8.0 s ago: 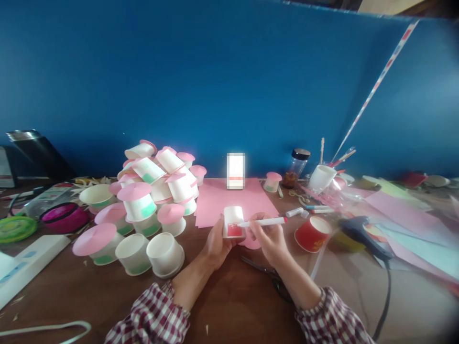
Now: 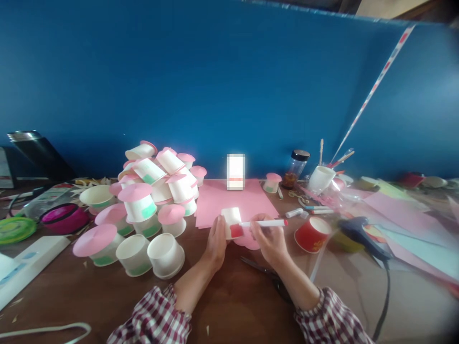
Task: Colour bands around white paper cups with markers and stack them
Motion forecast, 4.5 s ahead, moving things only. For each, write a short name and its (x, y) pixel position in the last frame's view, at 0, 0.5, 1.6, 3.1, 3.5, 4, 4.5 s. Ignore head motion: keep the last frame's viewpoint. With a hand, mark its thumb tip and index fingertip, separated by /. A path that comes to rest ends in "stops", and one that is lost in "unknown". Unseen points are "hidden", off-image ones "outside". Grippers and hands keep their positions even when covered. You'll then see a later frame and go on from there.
white paper cup with red band: (232, 224) (232, 223) (232, 222) (225, 219) stops
red marker with white barrel: (264, 224) (264, 223) (266, 223) (273, 230) (261, 232) (267, 238) (269, 230)
left hand: (223, 218)/(228, 216) (222, 216)/(231, 218) (223, 215)/(236, 218) (215, 212)/(225, 215) stops
right hand: (251, 222)/(252, 225) (252, 222)/(252, 225) (254, 220)/(253, 224) (258, 220)/(253, 216) (261, 239)/(253, 218) (271, 249)/(257, 219) (271, 231)/(259, 213)

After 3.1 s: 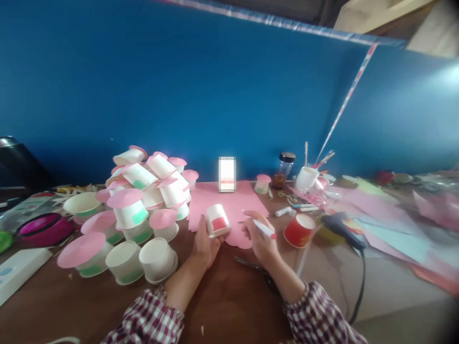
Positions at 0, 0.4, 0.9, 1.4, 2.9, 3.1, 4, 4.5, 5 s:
white paper cup with red band: (217, 221) (216, 218) (218, 219) (218, 219) (217, 217) (217, 217) (217, 218) (223, 220) (226, 225)
red marker with white barrel: (263, 228) (252, 232) (257, 236) (259, 229) (260, 217) (260, 218) (260, 217) (254, 213) (258, 219)
left hand: (207, 215)/(217, 217) (208, 214)/(215, 215) (209, 215)/(218, 216) (210, 215)/(219, 215) (207, 214)/(215, 213) (207, 214)/(215, 214) (208, 214)/(215, 215) (214, 213)/(224, 215) (217, 215)/(229, 216)
right hand: (248, 220)/(244, 217) (252, 238)/(244, 219) (261, 247)/(248, 219) (261, 230)/(250, 213) (261, 225)/(264, 225) (260, 225)/(265, 226) (258, 217)/(254, 210) (249, 216)/(248, 217) (246, 217)/(245, 219)

